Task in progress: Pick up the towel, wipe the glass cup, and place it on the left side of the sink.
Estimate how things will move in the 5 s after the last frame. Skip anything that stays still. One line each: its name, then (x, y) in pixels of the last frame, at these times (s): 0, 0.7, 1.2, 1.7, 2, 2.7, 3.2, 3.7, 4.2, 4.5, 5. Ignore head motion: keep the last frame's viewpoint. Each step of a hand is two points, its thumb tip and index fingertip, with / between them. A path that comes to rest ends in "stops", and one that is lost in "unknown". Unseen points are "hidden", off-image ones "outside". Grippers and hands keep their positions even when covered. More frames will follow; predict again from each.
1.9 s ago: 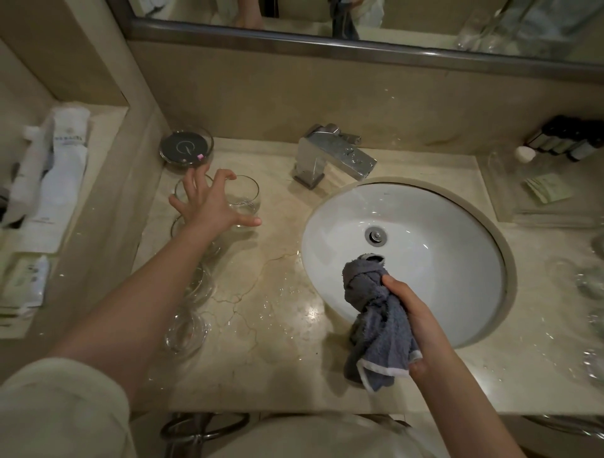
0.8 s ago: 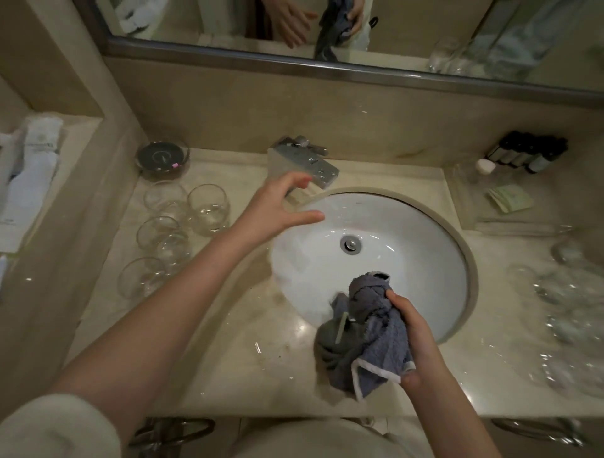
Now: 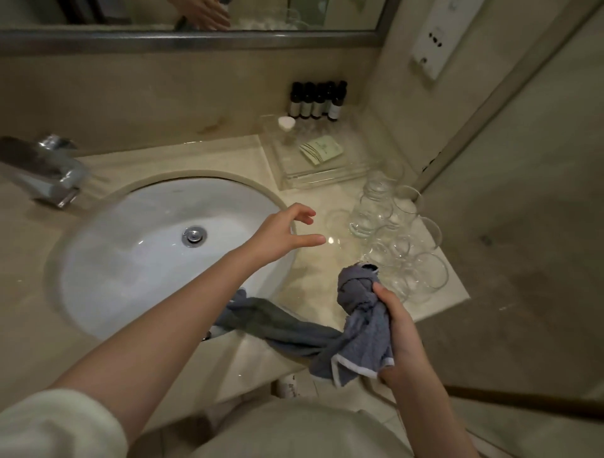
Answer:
blue-grey towel: (354, 329) (408, 336) (421, 347) (425, 343) (416, 318) (375, 267) (346, 264) (327, 266) (320, 270) stops
clear glass cup: (389, 283) (389, 283) (376, 287) (373, 284) (361, 265) (331, 238) (309, 230) (290, 233) (282, 232) (275, 236) (280, 233)
left hand: (325, 238)/(316, 215) (372, 283)/(367, 259) (385, 307)/(378, 264) (388, 310)/(378, 263) (392, 281)/(370, 239) (343, 204)/(350, 213) (337, 201)/(321, 209) (326, 199)/(295, 207) (331, 219)/(274, 201) (276, 199)/(301, 213) (293, 222)/(299, 225)
right hand: (365, 284)/(349, 284) (431, 291)/(408, 286) (448, 305)/(431, 303) (451, 304)/(435, 296) (431, 274)/(427, 262) (390, 221)/(378, 210) (363, 205)/(351, 194) (342, 200)/(331, 188) (338, 207)/(328, 193) (330, 204)/(320, 188) (334, 213)/(340, 197)

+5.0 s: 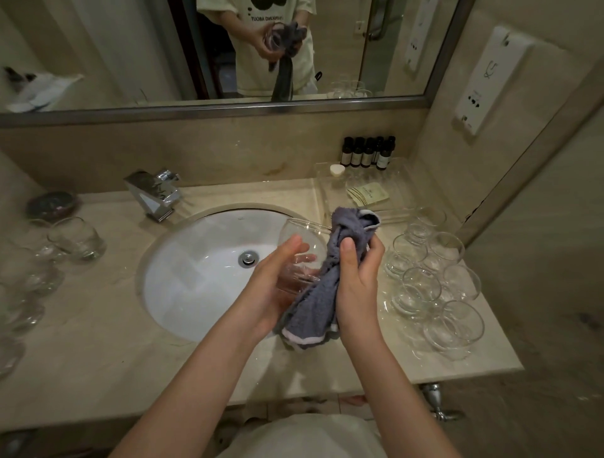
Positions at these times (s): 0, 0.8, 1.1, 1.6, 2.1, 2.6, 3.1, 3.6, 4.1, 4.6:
blue-grey towel: (325, 283) (315, 308) (307, 321) (308, 320) (310, 322) (301, 317) (303, 321) (305, 322) (263, 319) (176, 315)
clear glass cup: (302, 253) (291, 257) (294, 262) (293, 262) (287, 259) (289, 250) (289, 250) (290, 252) (247, 250) (175, 244)
left hand: (302, 239)/(316, 247) (297, 219)/(290, 234) (319, 238)/(296, 238) (313, 241)/(296, 239) (302, 234)/(294, 227) (302, 241)/(301, 230) (300, 239)/(305, 230) (297, 241)/(309, 252) (248, 240)/(263, 246) (171, 242)/(202, 254)
right hand: (342, 238)/(350, 226) (278, 292)/(284, 252) (268, 303)/(273, 261) (269, 306)/(277, 266) (280, 282)/(275, 283) (282, 272)/(275, 262) (295, 265)/(275, 257) (297, 261)/(276, 263) (254, 265)/(237, 272) (163, 255)/(166, 263)

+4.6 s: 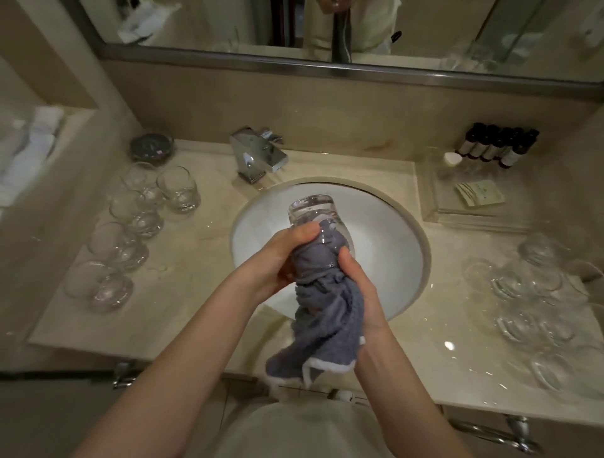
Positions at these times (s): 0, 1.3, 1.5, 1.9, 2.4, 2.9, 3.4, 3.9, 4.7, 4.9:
blue-grey towel: (323, 312) (210, 292) (209, 294) (204, 290) (208, 268) (218, 284) (236, 293) (237, 297) (231, 298) (244, 298)
clear glass cup: (319, 231) (190, 231) (185, 237) (179, 244) (142, 227) (138, 225) (149, 219) (156, 218) (164, 211) (160, 207)
left hand: (325, 233)/(337, 245) (186, 248)/(219, 218) (175, 259)/(208, 225) (166, 268)/(187, 222) (146, 259)/(174, 206) (162, 250)/(154, 201) (176, 242)/(155, 196) (181, 240)/(160, 197) (186, 230)/(165, 193) (186, 225)/(159, 186)
right hand: (337, 255)/(296, 245) (187, 235)/(190, 244) (208, 242)/(182, 248) (212, 239)/(184, 248) (209, 229)/(212, 229) (219, 249)/(219, 252) (233, 254)/(237, 258) (232, 259)/(239, 261) (232, 261)/(236, 263) (245, 261)/(251, 262)

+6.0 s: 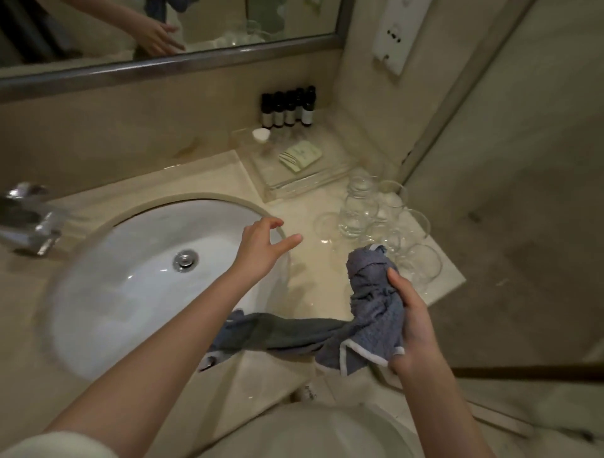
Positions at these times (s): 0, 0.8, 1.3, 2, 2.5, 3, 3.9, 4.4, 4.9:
blue-grey towel: (363, 321) (421, 290) (415, 295) (299, 271) (200, 313) (116, 332) (97, 356) (99, 357) (102, 347)
clear glass cup: (358, 215) (352, 219) (343, 219) (252, 251) (174, 273) (120, 287) (73, 332) (80, 335) (68, 328)
left hand: (300, 234)/(283, 221) (364, 227)/(355, 192) (355, 227)/(344, 196) (244, 233)/(230, 213) (152, 253)/(145, 233) (72, 272)/(74, 242) outside/(6, 306) outside/(72, 294) outside/(47, 286)
right hand: (386, 270)/(367, 274) (432, 248)/(413, 252) (424, 253)/(402, 259) (293, 229)/(286, 207) (176, 247)/(150, 213) (106, 258)/(76, 205) (107, 266)/(70, 266) (115, 255)/(65, 282) (110, 241)/(66, 235)

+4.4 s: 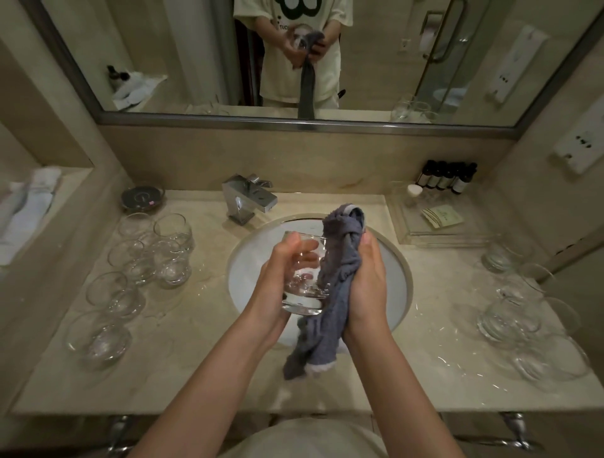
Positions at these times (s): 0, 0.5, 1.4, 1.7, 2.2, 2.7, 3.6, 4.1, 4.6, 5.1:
blue-grey towel: (330, 288) (335, 283) (333, 269) (331, 265) (315, 236) (311, 257) (301, 281) (307, 275) (303, 283) (301, 306)
clear glass cup: (306, 274) (308, 266) (300, 266) (302, 263) (289, 249) (269, 240) (273, 264) (267, 259) (276, 264) (284, 277)
left hand: (301, 233)/(323, 247) (324, 253)/(320, 237) (300, 254)/(312, 242) (312, 261)/(308, 237) (291, 243)/(294, 224) (267, 230)/(268, 221) (277, 246)/(279, 244) (265, 239)/(271, 240) (278, 249)/(280, 243) (294, 272)/(290, 257)
right hand: (358, 234)/(337, 237) (365, 224)/(348, 213) (359, 210)/(362, 216) (355, 204)/(348, 221) (307, 236)/(332, 203) (297, 254)/(300, 228) (278, 298)/(285, 261) (283, 302)/(307, 243) (271, 292)/(292, 249) (278, 313)/(268, 282)

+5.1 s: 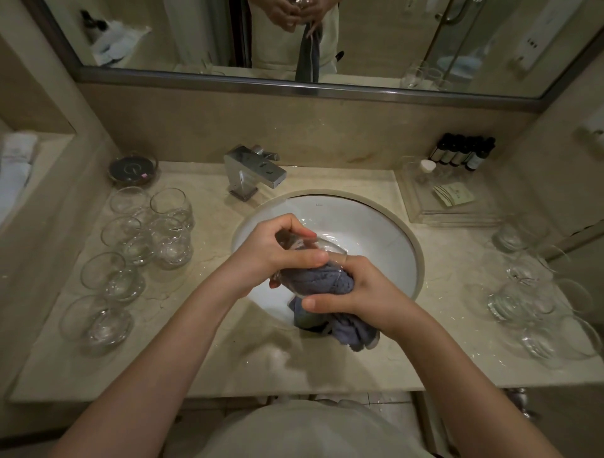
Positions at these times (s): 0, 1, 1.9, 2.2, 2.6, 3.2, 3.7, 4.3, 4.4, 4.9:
blue-grey towel: (330, 295) (314, 299) (314, 315) (304, 310) (308, 302) (322, 315) (321, 314) (314, 310) (317, 304) (293, 287)
clear glass cup: (311, 263) (308, 244) (306, 247) (297, 247) (303, 243) (283, 285) (288, 282) (272, 287) (258, 279) (241, 282)
left hand: (326, 259)/(315, 240) (330, 232)/(326, 244) (321, 242)/(324, 241) (324, 241)/(317, 243) (315, 229)/(313, 244) (287, 265)/(292, 268) (294, 289)/(294, 262) (264, 305)/(268, 270) (253, 303)/(254, 265) (242, 299)/(251, 254)
right hand: (304, 302)/(293, 268) (295, 272)/(300, 236) (322, 278)/(293, 258) (288, 273)/(285, 250) (310, 259)/(286, 251) (306, 288)/(290, 284) (303, 277)/(283, 277) (300, 279)/(280, 284) (315, 272)/(297, 278) (301, 245)/(277, 254)

